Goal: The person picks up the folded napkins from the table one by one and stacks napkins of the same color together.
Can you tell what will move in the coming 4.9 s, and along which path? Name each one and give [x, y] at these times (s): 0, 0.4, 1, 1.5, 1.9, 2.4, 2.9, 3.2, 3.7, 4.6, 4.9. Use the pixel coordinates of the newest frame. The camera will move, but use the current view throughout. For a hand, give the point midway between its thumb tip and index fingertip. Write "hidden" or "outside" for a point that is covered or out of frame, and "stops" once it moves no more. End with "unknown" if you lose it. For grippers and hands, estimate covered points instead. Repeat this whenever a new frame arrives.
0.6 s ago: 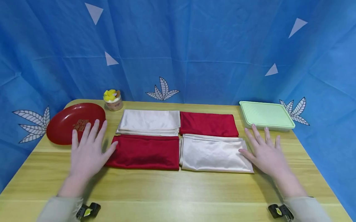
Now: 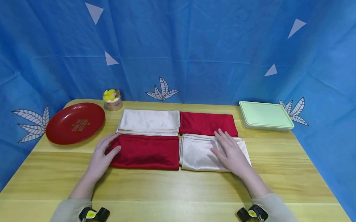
folded red satin napkin: [145, 152] [145, 152] [145, 152] [145, 152] [144, 151] [145, 144] [163, 134] [182, 128] [198, 124] [207, 125] [209, 124]
left hand: [122, 140] [120, 142] [122, 144] [125, 147] [122, 145] [123, 137] [138, 128] [157, 122] [175, 119] [183, 123] [180, 127]
right hand: [214, 140] [184, 144] [175, 145] [171, 148] [170, 149] [174, 141] [192, 125] [209, 119] [228, 116] [235, 121] [238, 123]

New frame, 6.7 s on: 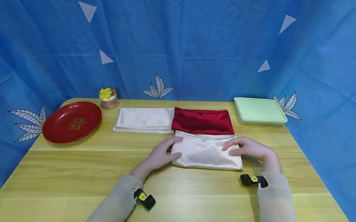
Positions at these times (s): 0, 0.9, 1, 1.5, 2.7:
folded white satin napkin: [207, 151] [200, 149] [198, 146] [179, 134] [146, 120]
left hand: [184, 145] [180, 145] [177, 141] [157, 125] [120, 111]
right hand: [227, 151] [223, 149] [222, 146] [204, 132] [168, 113]

